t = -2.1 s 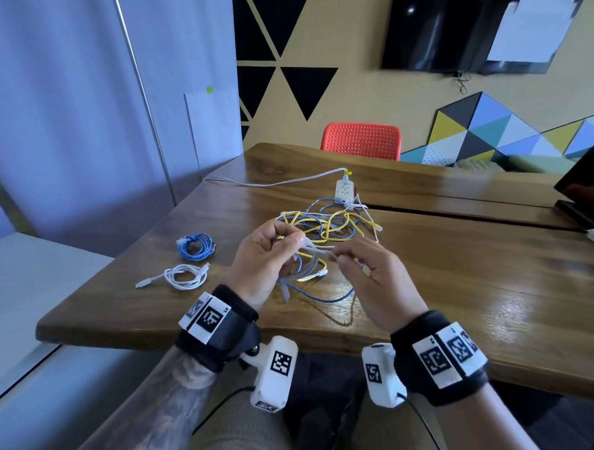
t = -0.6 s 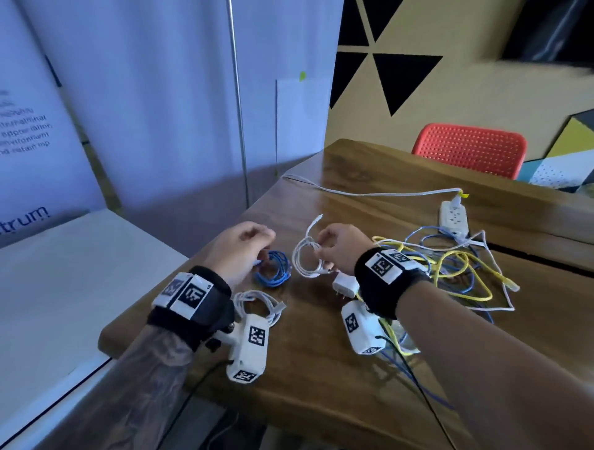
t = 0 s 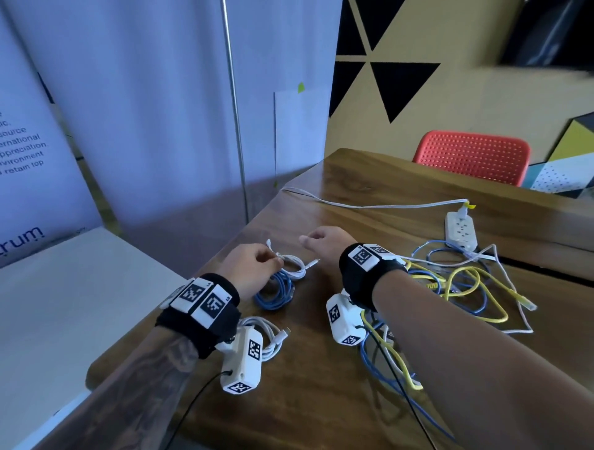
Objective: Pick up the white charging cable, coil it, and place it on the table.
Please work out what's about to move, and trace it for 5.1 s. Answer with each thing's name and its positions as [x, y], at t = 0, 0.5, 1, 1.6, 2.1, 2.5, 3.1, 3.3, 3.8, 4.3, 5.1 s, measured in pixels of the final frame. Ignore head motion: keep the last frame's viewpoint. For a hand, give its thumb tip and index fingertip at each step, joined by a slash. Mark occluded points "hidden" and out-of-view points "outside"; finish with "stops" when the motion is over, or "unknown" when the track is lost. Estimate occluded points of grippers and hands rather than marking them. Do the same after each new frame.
white charging cable with adapter: [436, 278] [436, 278] [478, 300] [550, 222] outside [554, 209] hidden outside hidden hidden hidden
left hand: [282, 258]/[281, 265] [389, 257]/[383, 264] [435, 277]/[430, 281] [432, 241]/[423, 216] [377, 221]/[376, 233] [360, 222]/[365, 245] [472, 235]/[478, 263] [451, 242]/[459, 269] [547, 346]/[556, 384] [538, 382]/[590, 393] [428, 325]/[449, 316]
right hand: [300, 236]/[308, 241] [408, 250]/[410, 254] [485, 285]/[486, 287] [545, 196]/[546, 191] outside outside unknown

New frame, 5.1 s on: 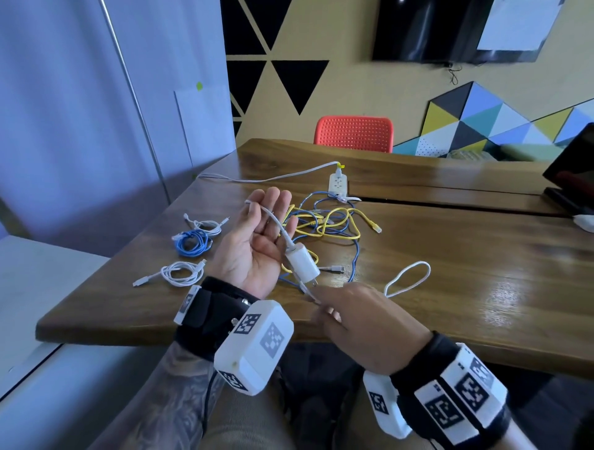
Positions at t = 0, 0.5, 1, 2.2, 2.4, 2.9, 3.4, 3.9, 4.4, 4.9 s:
white charging cable with adapter: [295, 252] [306, 288] [307, 298] [310, 300] [302, 281] [303, 295] [316, 261] [288, 297] [306, 301] [294, 271]
left hand: [260, 206]/[264, 195] [313, 251]/[325, 258] [312, 274]/[316, 297] [293, 237]/[304, 234] [283, 224]/[293, 216] [308, 259]/[319, 266] [301, 254]/[294, 278] [292, 259]/[290, 287] [298, 248]/[307, 255] [269, 215]/[279, 213]
right hand: [314, 310]/[306, 301] [340, 281]/[340, 283] [354, 269]/[358, 248] [318, 317]/[310, 327] [310, 335]/[298, 341] [332, 302]/[326, 279] [357, 292]/[350, 272] [340, 280]/[347, 281] [321, 290]/[305, 282] [289, 344]/[285, 360]

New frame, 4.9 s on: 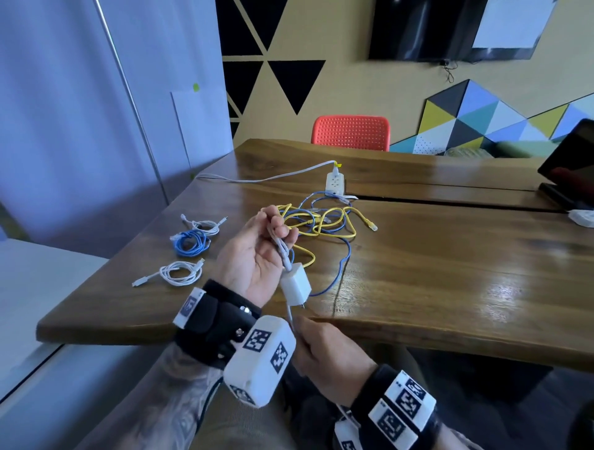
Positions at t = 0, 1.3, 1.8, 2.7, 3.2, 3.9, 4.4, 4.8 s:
white charging cable with adapter: [290, 267] [276, 265] [292, 285] [292, 275] [311, 293] [306, 266] [303, 286] [298, 276]
left hand: [265, 213]/[274, 211] [295, 225]/[286, 252] [296, 230]/[297, 260] [305, 240]/[313, 250] [309, 251]/[309, 273] [304, 231]/[307, 257] [297, 247]/[303, 271] [282, 244]/[299, 265]
right hand: [285, 339]/[282, 355] [310, 287]/[308, 276] [317, 248]/[310, 249] [323, 267]/[323, 269] [319, 281]/[339, 291] [341, 245]/[334, 256] [321, 259]/[308, 287] [306, 303]/[296, 283]

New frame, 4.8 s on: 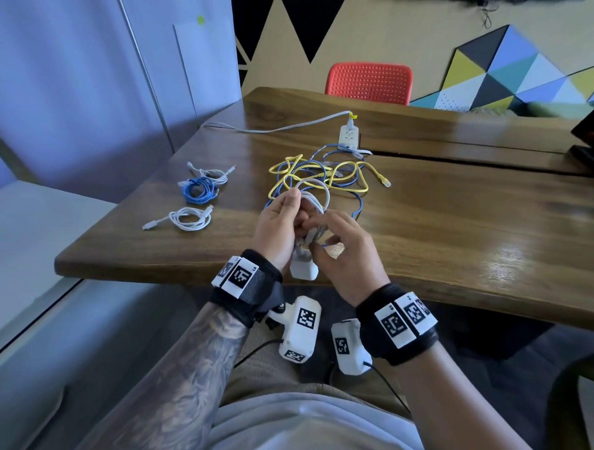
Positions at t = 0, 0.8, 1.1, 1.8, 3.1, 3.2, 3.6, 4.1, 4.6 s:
white charging cable with adapter: [308, 223] [313, 233] [314, 237] [316, 239] [249, 197] [231, 199] [187, 231] [172, 232] [168, 236]
left hand: [294, 190]/[310, 211] [307, 209]/[319, 201] [316, 208]/[328, 203] [337, 239]/[334, 212] [230, 173]/[236, 179] [211, 182]/[213, 184] [166, 221]/[166, 214] [151, 218]/[159, 214] [150, 225]/[149, 215]
right hand: [315, 250]/[306, 229] [324, 220]/[326, 210] [327, 217]/[321, 210] [339, 209]/[329, 216] [254, 239]/[266, 213] [245, 244]/[251, 223] [205, 227]/[212, 223] [182, 223]/[189, 218] [175, 220]/[191, 224]

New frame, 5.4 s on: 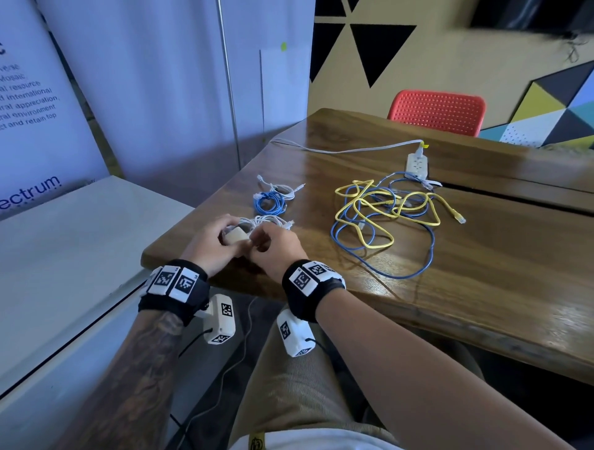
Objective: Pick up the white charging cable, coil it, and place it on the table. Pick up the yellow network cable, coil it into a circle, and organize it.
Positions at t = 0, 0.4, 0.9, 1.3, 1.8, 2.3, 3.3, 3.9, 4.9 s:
white charging cable with adapter: [238, 233] [237, 232] [243, 231] [249, 226] stops
yellow network cable: [385, 207] [385, 207] [385, 207] [385, 207] [391, 203] [392, 189] [425, 169] [460, 164] [449, 164]
left hand: [249, 244]/[243, 223] [246, 243]/[238, 227] [256, 242]/[247, 225] [323, 191]/[318, 184] [360, 213]/[349, 203] [368, 163]/[370, 164] [369, 167]/[361, 170] [398, 145]/[404, 147] [438, 101]/[446, 89]
right hand: [250, 250]/[252, 241] [270, 247]/[261, 246] [289, 238]/[290, 230] [360, 226]/[369, 221] [369, 240]/[373, 238] [375, 226]/[378, 218] [479, 125]/[458, 142] [532, 100]/[500, 121] [450, 164]/[443, 179]

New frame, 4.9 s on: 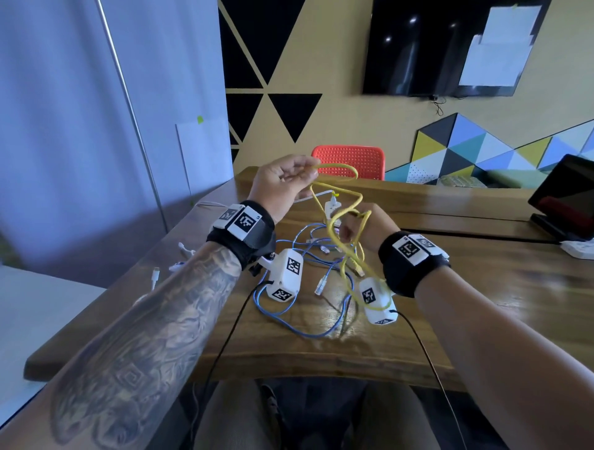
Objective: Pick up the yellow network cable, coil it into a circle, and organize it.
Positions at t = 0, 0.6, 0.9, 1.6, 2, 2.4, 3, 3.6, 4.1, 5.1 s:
yellow network cable: [345, 215] [364, 216] [361, 243] [373, 251] [365, 263] [359, 282] [345, 312] [313, 328] [313, 325] [320, 328]
long loose blue network cable: [311, 274] [319, 274] [305, 257] [310, 262] [299, 244] [291, 246] stops
left hand: [313, 172]/[316, 163] [318, 233]/[322, 241] [274, 208]/[284, 220] [347, 308]/[319, 305] [321, 263]/[318, 277] [326, 252]/[329, 225] [324, 298]/[330, 301] [294, 274]/[302, 293] [286, 269]/[299, 279] [277, 269]/[280, 263]
right hand: [342, 217]/[339, 230] [358, 203]/[350, 213] [370, 230]/[364, 238] [377, 234]/[371, 242] [368, 245]/[365, 255] [353, 266]/[353, 275] [324, 292]/[320, 300] [344, 308]/[343, 285] [305, 311]/[311, 290] [297, 355]/[312, 357]

